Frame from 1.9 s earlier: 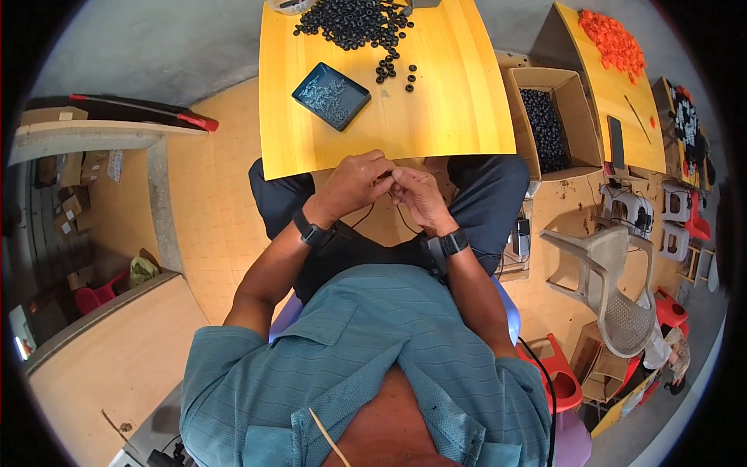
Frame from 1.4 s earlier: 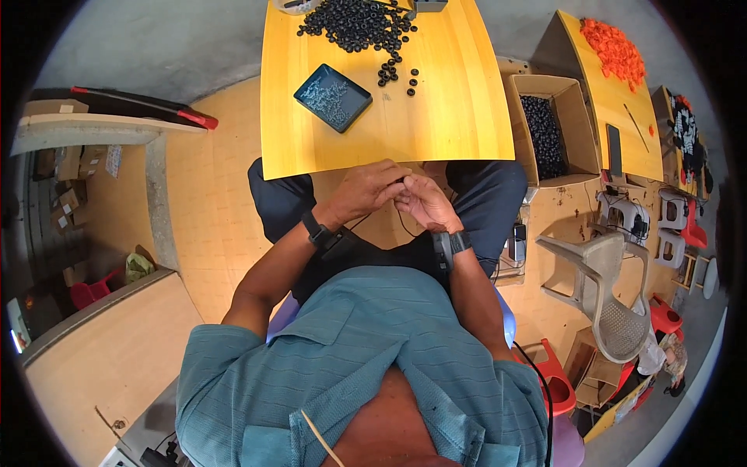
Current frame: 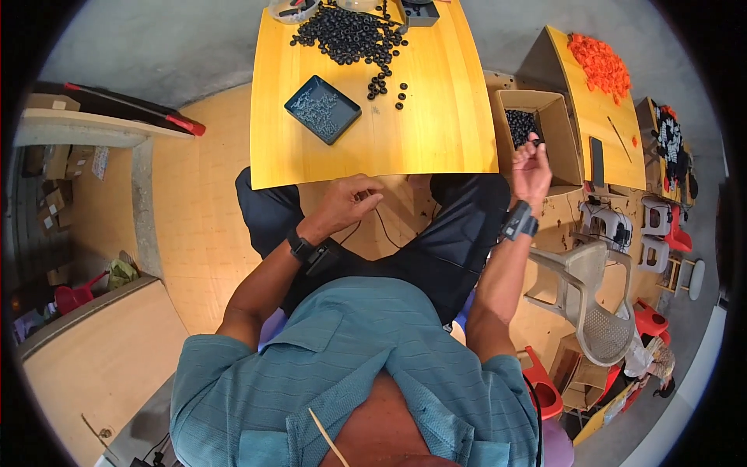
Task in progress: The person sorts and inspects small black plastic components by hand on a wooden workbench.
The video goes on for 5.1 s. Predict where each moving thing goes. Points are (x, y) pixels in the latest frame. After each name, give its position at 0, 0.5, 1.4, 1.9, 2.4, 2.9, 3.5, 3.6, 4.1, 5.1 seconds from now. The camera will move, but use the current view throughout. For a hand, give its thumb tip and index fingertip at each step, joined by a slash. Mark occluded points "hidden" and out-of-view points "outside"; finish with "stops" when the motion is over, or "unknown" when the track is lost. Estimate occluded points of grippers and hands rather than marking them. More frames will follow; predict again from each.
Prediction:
small black plastic wheel: (371, 97) (379, 121) (393, 174) (397, 184) (442, 173) (474, 175) (464, 173) (461, 174) stops
left hand: (379, 196)/(379, 190) (369, 99)/(361, 96) (396, 181)/(396, 168) (397, 190)/(398, 177) (373, 128)/(372, 126) (303, 49)/(304, 44) (301, 54)/(300, 54) (300, 58)/(299, 58) (320, 107)/(322, 101) (339, 106)/(337, 105)
right hand: (541, 143)/(531, 136) (516, 138)/(511, 134) (406, 172)/(393, 169) (406, 179)/(392, 172) (447, 175)/(438, 174) (480, 180)/(471, 179) (469, 178)/(460, 177) (467, 177)/(458, 176) (466, 174)/(456, 173) (460, 173)/(452, 173)

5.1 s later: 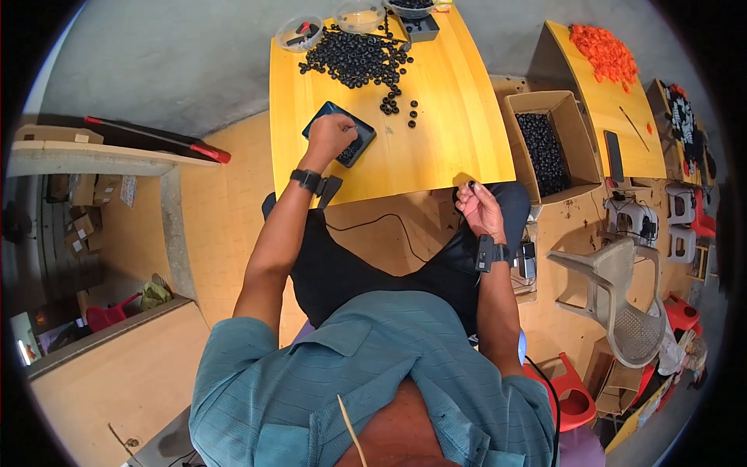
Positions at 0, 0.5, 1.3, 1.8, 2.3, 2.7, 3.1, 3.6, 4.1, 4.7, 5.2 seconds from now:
small black plastic wheel: (472, 184) (413, 177) (415, 187) (411, 196) (410, 204) (412, 200) stops
left hand: (352, 129)/(351, 128) (403, 181)/(402, 177) (401, 194)/(404, 188) (406, 198)/(407, 192) (403, 208)/(410, 198) (377, 191)/(390, 179) (382, 197)/(395, 161) (394, 199)/(409, 167) (392, 197)/(402, 174) (399, 203)/(407, 180) (398, 205)/(403, 196)
right hand: (476, 184)/(468, 185) (421, 176)/(411, 173) (422, 188)/(411, 185) (419, 194)/(404, 193) (418, 200)/(401, 200) (424, 199)/(408, 199) stops

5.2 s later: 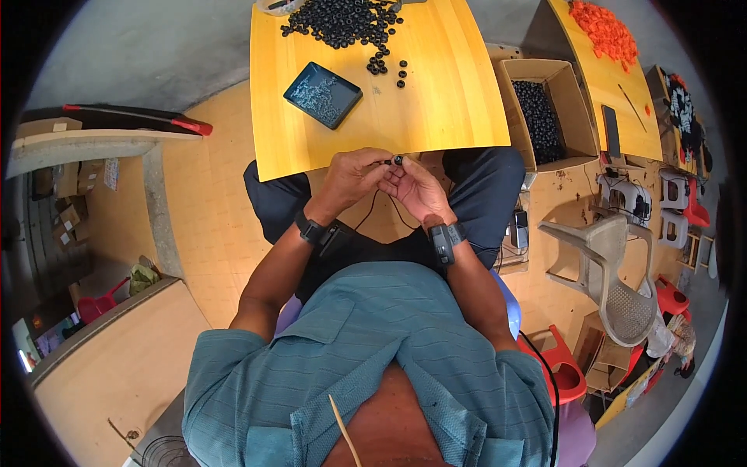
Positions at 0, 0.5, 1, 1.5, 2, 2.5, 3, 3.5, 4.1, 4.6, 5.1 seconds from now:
small black plastic wheel: (398, 160) (396, 159) (395, 160) (392, 161) (392, 162) (390, 162) hidden hidden hidden hidden (415, 155)
left hand: (386, 168)/(391, 158) (384, 161)/(390, 154) (387, 162)/(390, 154) (390, 166)/(391, 158) (392, 169)/(390, 159) (389, 168)/(387, 163) (391, 175)/(391, 168) (396, 176)/(397, 168) (408, 159)/(405, 167) (405, 153)/(405, 168) (417, 167)/(418, 151)
right hand: (409, 158)/(393, 158) (409, 159)/(392, 156) (406, 161)/(390, 157) (403, 161)/(389, 159) (402, 162)/(386, 161) (397, 164)/(382, 164) (395, 171)/(382, 172) (399, 171)/(386, 175) (401, 167)/(390, 167) (397, 170)/(389, 174) (426, 151)/(413, 151)

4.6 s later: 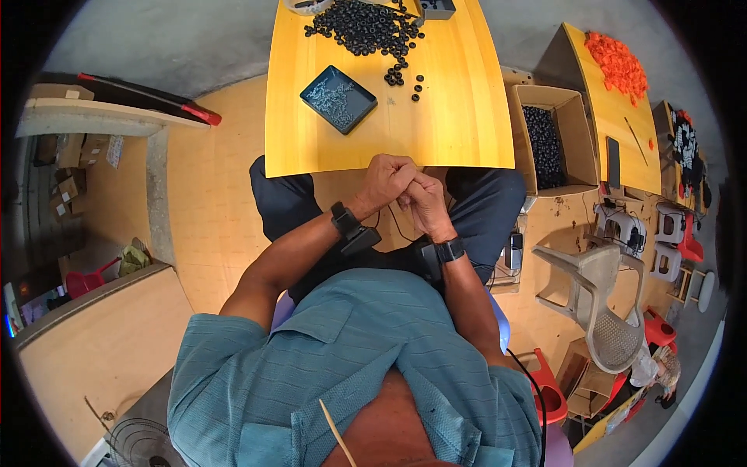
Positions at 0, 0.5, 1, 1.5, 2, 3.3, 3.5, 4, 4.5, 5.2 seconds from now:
small black plastic wheel: hidden (423, 169) (417, 176) hidden hidden hidden (407, 163) (413, 171) (419, 167) (414, 172)
left hand: (413, 166)/(411, 181) (424, 181)/(427, 166) (417, 185)/(419, 177) (416, 169)/(408, 175) (424, 162)/(417, 167) (415, 163)/(416, 168) (407, 173)/(411, 161) (415, 176)/(414, 167) (408, 174)/(404, 168) (408, 175)/(414, 168)
right hand: (404, 182)/(396, 185) (434, 167)/(421, 165) (431, 175)/(421, 180) (402, 178)/(394, 182) (410, 173)/(403, 178) (405, 168)/(398, 167) (418, 159)/(403, 160) (426, 167)/(410, 167) stops

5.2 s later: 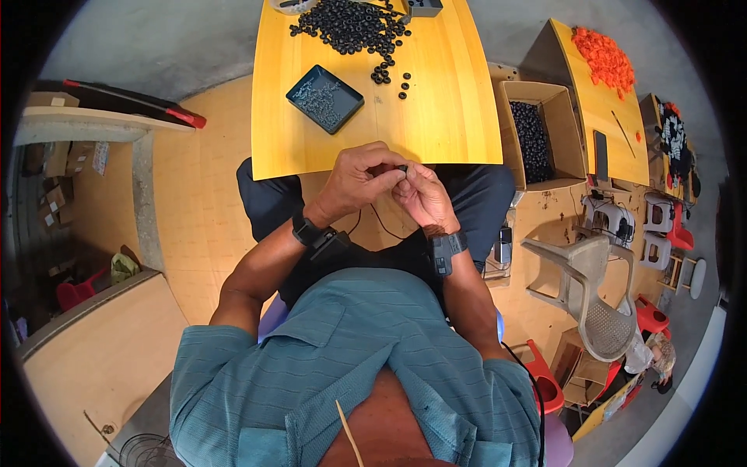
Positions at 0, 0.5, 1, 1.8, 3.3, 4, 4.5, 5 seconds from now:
small black plastic wheel: (402, 96) (402, 96) (402, 96) (402, 96) (403, 95) (395, 151) (421, 154) (479, 173)
left hand: (397, 173)/(403, 165) (396, 177)/(402, 169) (394, 180)/(402, 170) (397, 162)/(395, 171) (398, 100)/(395, 94) (397, 156)/(390, 148) (353, 92)/(350, 92) (307, 29)/(306, 29)
right hand: (411, 168)/(397, 164) (409, 172)/(396, 168) (399, 172)/(388, 172) (385, 177)/(379, 176) (500, 128)/(494, 123) (405, 150)/(399, 150) (426, 155)/(418, 156) (487, 172)/(475, 176)

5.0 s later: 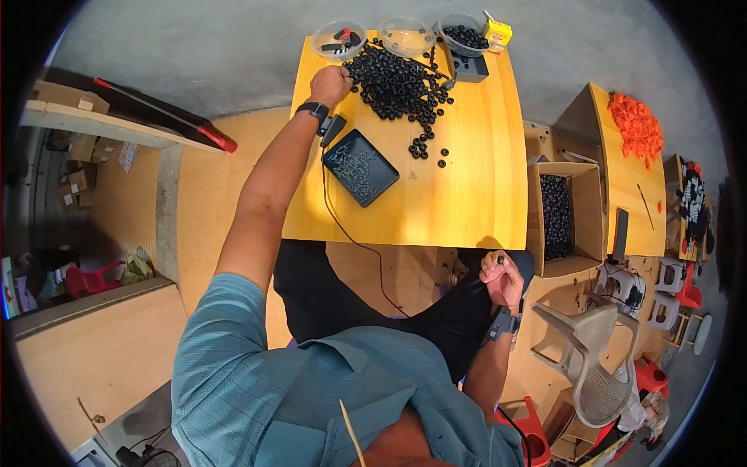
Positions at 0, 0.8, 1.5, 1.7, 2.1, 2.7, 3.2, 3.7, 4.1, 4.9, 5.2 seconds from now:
small black plastic wheel: (501, 259) (503, 254) (503, 258) (496, 252) (478, 256) (471, 259) (466, 266) (466, 266) (439, 272) (421, 306) (418, 291)
left hand: (348, 79)/(347, 78) (347, 104)/(348, 97) (362, 103)/(356, 101) (354, 94)/(346, 96) (360, 145)/(363, 146) (402, 163)/(402, 160) (349, 93)/(352, 88) (351, 98)/(351, 97) (420, 248)/(425, 242) (412, 301)/(420, 293) (404, 295)/(412, 287)
right hand: (508, 259)/(497, 262) (510, 255)/(499, 256) (509, 258)/(499, 260) (501, 252)/(493, 254) (485, 252)/(477, 258) (476, 257)/(471, 263) (468, 263)/(462, 265) (469, 265)/(462, 267) (442, 270)/(433, 264) (428, 295)/(421, 275) (418, 288)/(415, 270)

